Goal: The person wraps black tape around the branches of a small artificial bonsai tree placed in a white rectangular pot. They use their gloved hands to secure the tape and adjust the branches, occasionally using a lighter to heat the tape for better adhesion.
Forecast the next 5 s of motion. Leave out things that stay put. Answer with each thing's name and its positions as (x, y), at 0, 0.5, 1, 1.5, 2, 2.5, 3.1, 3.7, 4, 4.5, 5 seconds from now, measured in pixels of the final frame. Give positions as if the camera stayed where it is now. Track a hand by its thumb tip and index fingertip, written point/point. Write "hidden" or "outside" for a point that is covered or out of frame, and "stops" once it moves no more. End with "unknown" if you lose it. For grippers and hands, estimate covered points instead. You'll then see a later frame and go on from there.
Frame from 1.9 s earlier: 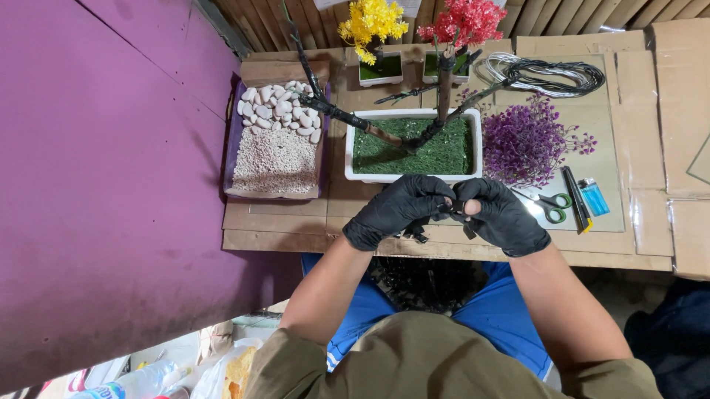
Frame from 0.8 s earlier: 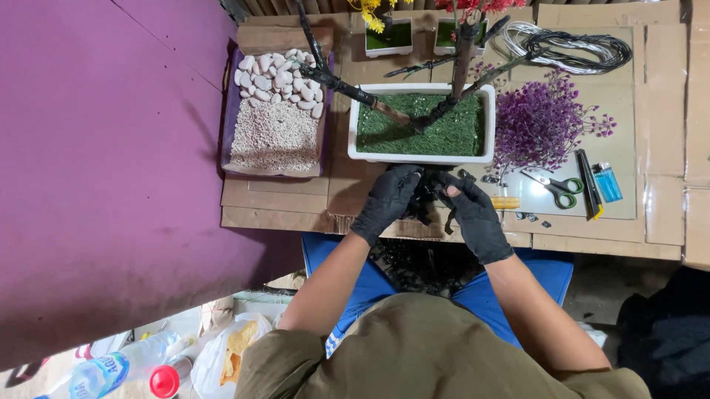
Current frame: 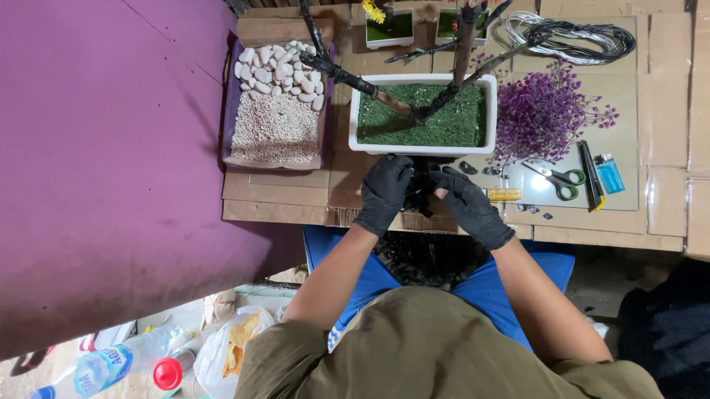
black tape strip: hidden hidden hidden hidden hidden hidden hidden (440, 192) (446, 193) (448, 181) (445, 176)
pile of black tape strips: (419, 191) (417, 186) (417, 186) (409, 186) (392, 184) (408, 190) (401, 188) (410, 216) stops
left hand: (414, 167)/(410, 163) (397, 169)/(392, 171) (388, 174)/(380, 159) (386, 172)/(389, 162) (375, 169)/(376, 158) (402, 167)/(400, 162) (386, 169)/(389, 161) (398, 171)/(405, 161) (440, 178)/(440, 166) (448, 173)/(447, 165) (443, 167)/(448, 155)
right hand: (432, 188)/(432, 182) (447, 197)/(451, 189) (458, 208)/(464, 199) (416, 207)/(418, 205) (400, 195)/(397, 195) (420, 195)/(415, 195) (414, 180)/(415, 187) (443, 172)/(443, 172) (445, 174)/(446, 172) (445, 177)/(446, 167) (442, 174)/(446, 166)

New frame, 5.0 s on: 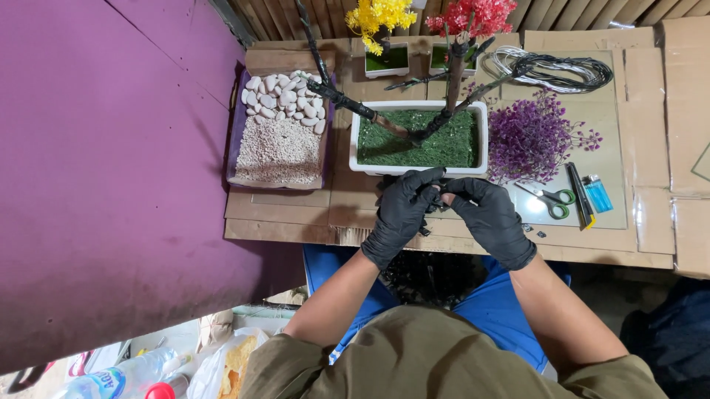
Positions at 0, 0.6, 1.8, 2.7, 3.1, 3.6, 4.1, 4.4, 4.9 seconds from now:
black tape strip: (440, 193) (446, 155) (457, 128) (471, 117) (473, 104) (466, 78) (454, 64) (432, 81) (436, 93)
left hand: (438, 185)/(442, 173) (434, 145)/(437, 140) (438, 101)/(436, 94) (440, 109)/(439, 96) (444, 104)/(443, 92) (445, 94)/(447, 79) (445, 106)/(451, 87) (445, 108)/(449, 95) (428, 96)/(434, 93)
right hand: (437, 191)/(441, 183) (453, 162)/(457, 155) (468, 147)/(475, 146) (501, 122)/(510, 120) (505, 93)/(512, 91) (482, 58)/(490, 59) (468, 11)/(479, 14) (419, 71)/(420, 62) (499, 55)/(489, 15)

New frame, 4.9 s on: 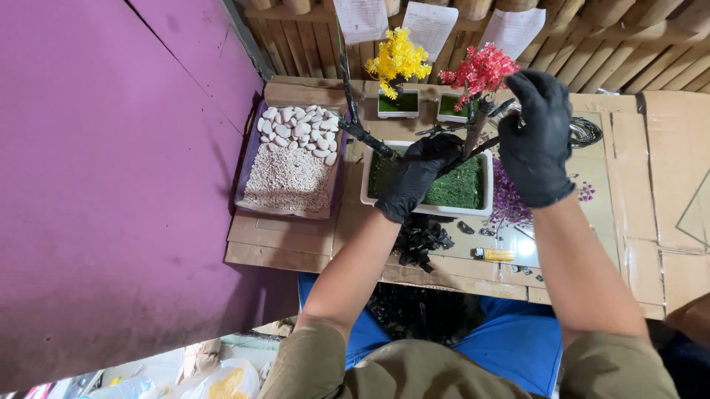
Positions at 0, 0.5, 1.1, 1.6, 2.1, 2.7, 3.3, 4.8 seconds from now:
black tape strip: (453, 140) (456, 151) (452, 149) (458, 155) (463, 158) (466, 159) (460, 158) (481, 155)
left hand: (441, 141)/(446, 138) (455, 155)/(453, 144) (451, 151)/(452, 144) (453, 154)/(450, 147) (459, 165)/(457, 156) (465, 166)/(460, 161) (436, 179)/(430, 156) (462, 156)/(455, 142)
right hand: (512, 112)/(506, 79) (457, 155)/(466, 150) (456, 152)/(465, 153) (459, 155)/(471, 155) (463, 155)/(473, 154) (463, 155)/(467, 158) (460, 155)/(465, 158) (498, 150)/(504, 153)

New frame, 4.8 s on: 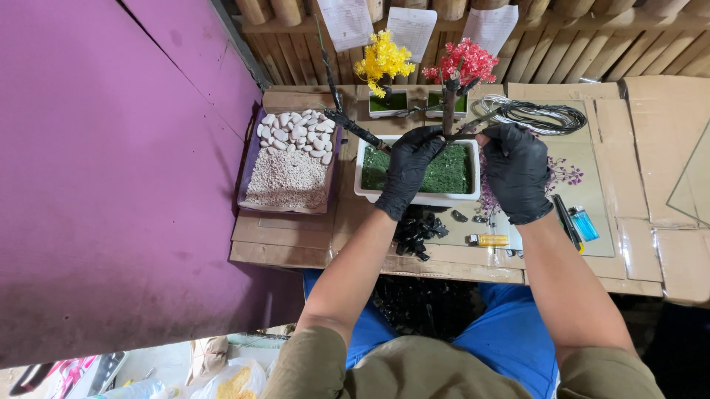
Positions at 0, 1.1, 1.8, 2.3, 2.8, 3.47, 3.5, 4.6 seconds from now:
black tape strip: (461, 137) (458, 124) (448, 114) (433, 129) (435, 136) (443, 140) stops
left hand: (445, 140)/(438, 128) (441, 125)/(438, 121) (441, 127)/(437, 119) (424, 129)/(418, 124) (433, 139)/(427, 137) (442, 145)/(440, 145) (443, 146)/(440, 145) (445, 134)/(444, 128)
right hand: (475, 130)/(481, 132) (457, 95)/(470, 89) (454, 95)/(454, 75) (497, 120)/(493, 112) (455, 158)/(457, 146) (443, 136)/(449, 134) (445, 134)/(449, 132) (449, 141)/(455, 141)

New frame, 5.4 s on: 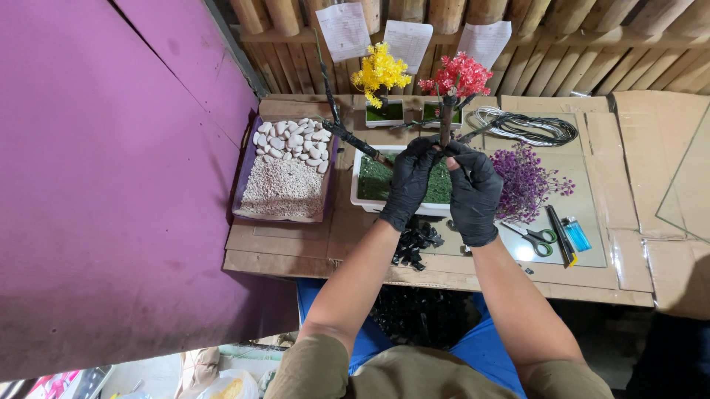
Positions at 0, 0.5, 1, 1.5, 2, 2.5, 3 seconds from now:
black tape strip: (445, 152) (448, 153) (450, 153) (452, 144) (451, 142) (449, 141) (440, 130)
right hand: (449, 156)/(454, 156) (451, 157)/(455, 159) (456, 158)/(459, 160) (463, 137)/(468, 137) (454, 124)/(464, 111) (438, 104)/(452, 110) (442, 110)/(437, 109)

